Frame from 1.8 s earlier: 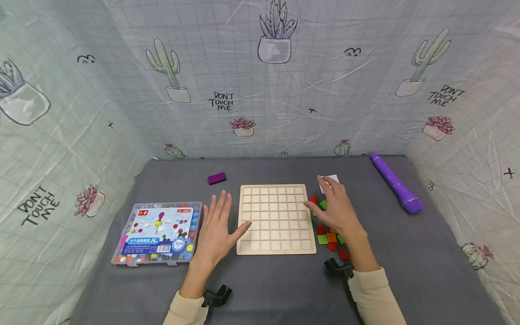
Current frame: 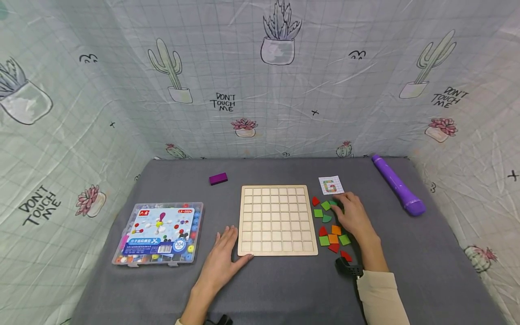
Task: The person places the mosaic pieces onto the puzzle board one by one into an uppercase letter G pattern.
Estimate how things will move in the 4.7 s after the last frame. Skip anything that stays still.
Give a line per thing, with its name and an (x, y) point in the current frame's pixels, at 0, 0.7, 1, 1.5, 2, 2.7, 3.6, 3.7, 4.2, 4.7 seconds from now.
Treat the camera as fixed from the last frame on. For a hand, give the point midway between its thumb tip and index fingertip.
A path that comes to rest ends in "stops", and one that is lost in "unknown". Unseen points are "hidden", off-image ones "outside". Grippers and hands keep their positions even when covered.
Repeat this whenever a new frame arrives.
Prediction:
dark green quarter-circle tile: (333, 203) (333, 204) (334, 204) (334, 201) (329, 198) (313, 196) (284, 198) (281, 198) (268, 199) (260, 200)
right hand: (333, 202) (333, 205) (334, 205) (335, 200) (331, 198) (313, 194) (284, 196) (281, 197) (268, 197) (260, 198)

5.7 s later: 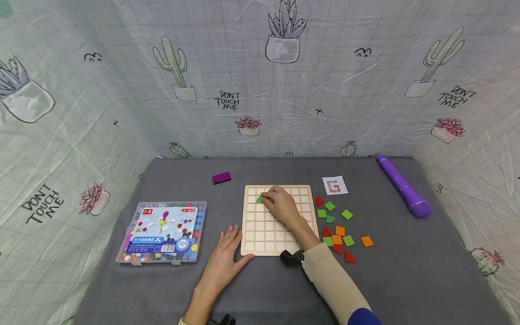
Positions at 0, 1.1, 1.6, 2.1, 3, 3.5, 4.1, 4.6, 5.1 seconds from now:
right hand: (260, 198) (265, 195) (275, 195) (286, 197) (308, 197) (322, 197) (329, 203) stops

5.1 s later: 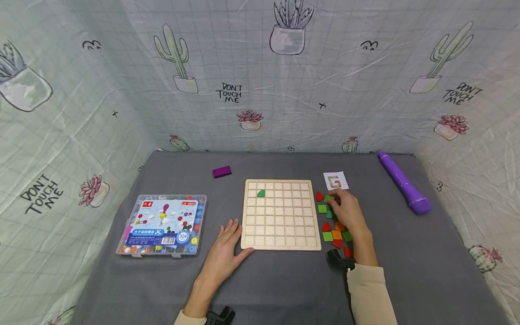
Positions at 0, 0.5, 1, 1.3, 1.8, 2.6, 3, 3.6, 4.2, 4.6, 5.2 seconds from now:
light green square tile: (328, 199) (321, 191) (308, 190) (299, 190) (285, 192) (271, 193) stops
right hand: (327, 198) (321, 192) (309, 191) (301, 190) (286, 190) (270, 192) (268, 192) (268, 192) (272, 190) (279, 190) (292, 194)

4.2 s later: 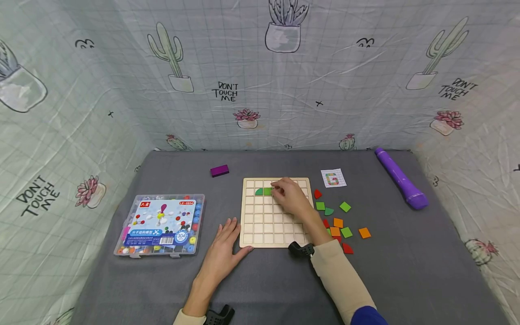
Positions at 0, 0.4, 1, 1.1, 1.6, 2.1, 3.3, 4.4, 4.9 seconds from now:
right hand: (270, 188) (277, 188) (290, 192) (292, 192) (305, 195) (324, 204) (359, 229) (362, 231) (362, 226)

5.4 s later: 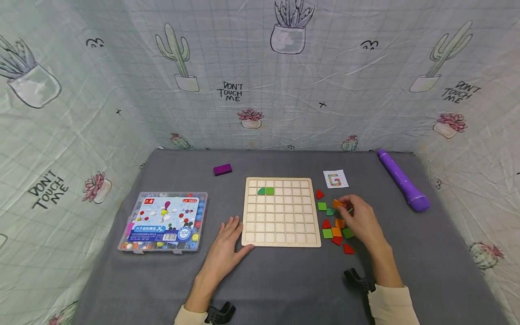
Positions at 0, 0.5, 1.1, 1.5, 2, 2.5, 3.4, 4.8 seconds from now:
orange square tile: (337, 204) (311, 195) (287, 191) (280, 190) stops
right hand: (339, 207) (311, 196) (287, 191) (281, 190) (278, 190) (278, 190) (286, 192) (324, 206)

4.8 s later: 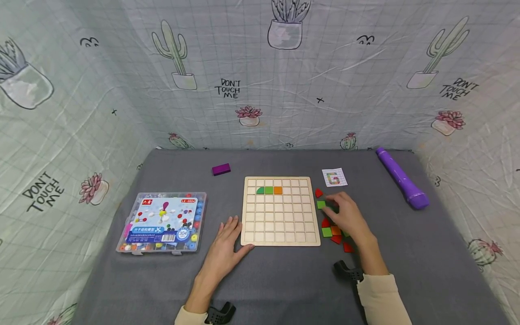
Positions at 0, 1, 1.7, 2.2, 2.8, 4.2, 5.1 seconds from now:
dark green quarter-circle tile: hidden (330, 210) (329, 203) (320, 195) (300, 190) (286, 190) (286, 190)
right hand: (323, 205) (328, 210) (326, 201) (316, 197) (300, 191) (284, 191) (284, 190)

